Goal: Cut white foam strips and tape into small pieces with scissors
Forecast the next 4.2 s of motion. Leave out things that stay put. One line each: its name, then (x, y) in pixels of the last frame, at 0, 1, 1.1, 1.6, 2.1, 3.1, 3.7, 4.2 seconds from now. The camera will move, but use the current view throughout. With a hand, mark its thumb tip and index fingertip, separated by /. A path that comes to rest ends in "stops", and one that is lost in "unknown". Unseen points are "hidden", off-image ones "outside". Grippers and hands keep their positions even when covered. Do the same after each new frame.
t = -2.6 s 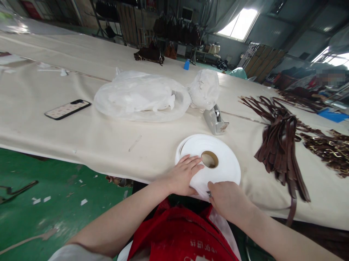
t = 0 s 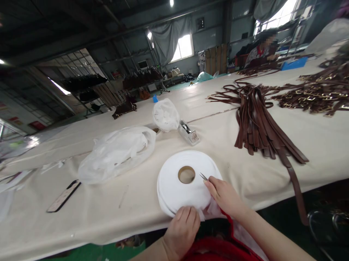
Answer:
white foam tape roll: (187, 181) (185, 175) (185, 173) (188, 165) (188, 164) (188, 165) (195, 167) (195, 167)
small scissors with red lanyard: (206, 179) (209, 175) (209, 170) (211, 181) (205, 188) (200, 187) (215, 178) (214, 178)
left hand: (196, 221)/(198, 214) (190, 211)/(196, 207) (187, 206)/(193, 203) (198, 187)/(198, 181) (194, 189)/(198, 183) (194, 192)/(198, 186) (195, 184)/(198, 179) (200, 189)/(202, 184)
right hand: (206, 181)/(211, 191) (208, 177)/(210, 188) (208, 171)/(210, 183) (214, 183)/(216, 202) (208, 185)/(211, 203) (200, 183)/(204, 200) (204, 184)/(213, 191) (200, 185)/(212, 190)

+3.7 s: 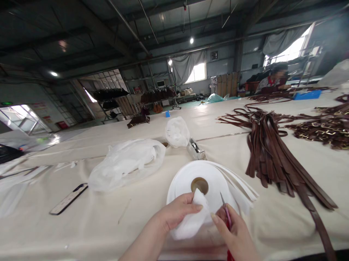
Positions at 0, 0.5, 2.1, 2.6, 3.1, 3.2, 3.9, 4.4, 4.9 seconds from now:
small scissors with red lanyard: (225, 208) (224, 208) hidden hidden (226, 255) (229, 259) outside (230, 257) (240, 258)
bundle of white foam strips: (192, 220) (198, 218) (191, 238) (194, 244) (201, 254) (204, 257) (205, 257) (208, 259) (210, 256)
left hand: (203, 211)/(206, 206) (209, 219)/(211, 212) (206, 232)/(211, 249) (213, 246)/outside (223, 253)/outside (226, 255)/outside (229, 255)/outside (232, 260)/outside (231, 257)/outside

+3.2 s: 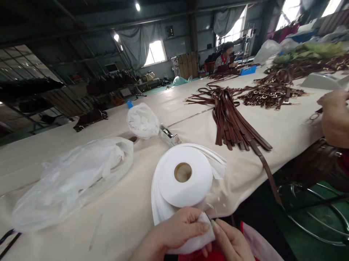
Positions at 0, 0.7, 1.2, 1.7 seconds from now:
small scissors with red lanyard: (213, 225) (216, 224) (213, 222) (221, 218)
left hand: (210, 226)/(212, 240) (213, 224)/(216, 234) (216, 227)/(218, 238) (215, 226)/(217, 235)
right hand: (211, 227)/(207, 251) (215, 232)/(218, 246) (214, 229)/(214, 247) (222, 225)/(220, 239)

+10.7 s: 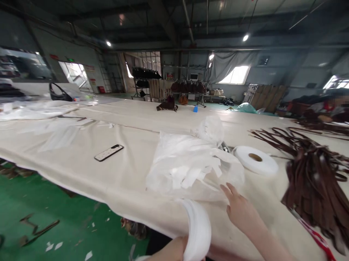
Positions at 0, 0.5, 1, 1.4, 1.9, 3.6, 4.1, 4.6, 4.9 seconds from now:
bundle of white foam strips: hidden hidden (213, 206) (196, 215) (198, 215) (197, 206) (197, 201) (200, 199) (200, 201)

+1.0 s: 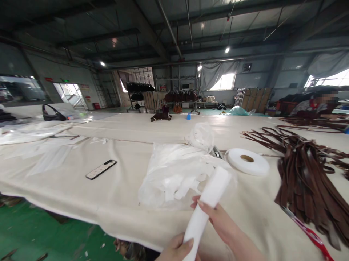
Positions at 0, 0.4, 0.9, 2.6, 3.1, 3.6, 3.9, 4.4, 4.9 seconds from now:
small scissors with red lanyard: (290, 215) (290, 215) (290, 215) (290, 215) (290, 215) (290, 212) (290, 209) (203, 230) (198, 233)
bundle of white foam strips: (203, 214) (189, 226) (191, 226) (190, 216) (190, 210) (192, 208) (192, 210) (187, 225) (187, 225)
right hand: (200, 203)/(195, 203) (199, 210)/(196, 214) (195, 223)/(195, 229) unknown

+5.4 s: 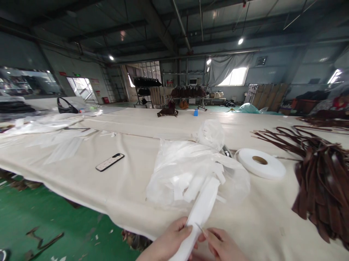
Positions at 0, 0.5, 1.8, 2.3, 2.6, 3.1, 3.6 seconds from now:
small scissors with red lanyard: (201, 230) (200, 224) (194, 212) (204, 212) (200, 225) (199, 222) (198, 222)
bundle of white foam strips: (197, 217) (192, 224) (184, 221) (184, 220) (185, 218) (180, 217) (182, 220)
left hand: (194, 226)/(196, 232) (196, 223)/(196, 228) (195, 219)/(197, 223) (186, 218)/(188, 209) (184, 217)/(184, 214) (181, 210)/(183, 216) (183, 214)/(186, 219)
right hand: (202, 227)/(201, 244) (201, 221)/(207, 240) (195, 208)/(201, 224) (204, 209)/(208, 227) (202, 223)/(205, 244) (200, 219)/(203, 241) (200, 219)/(201, 239)

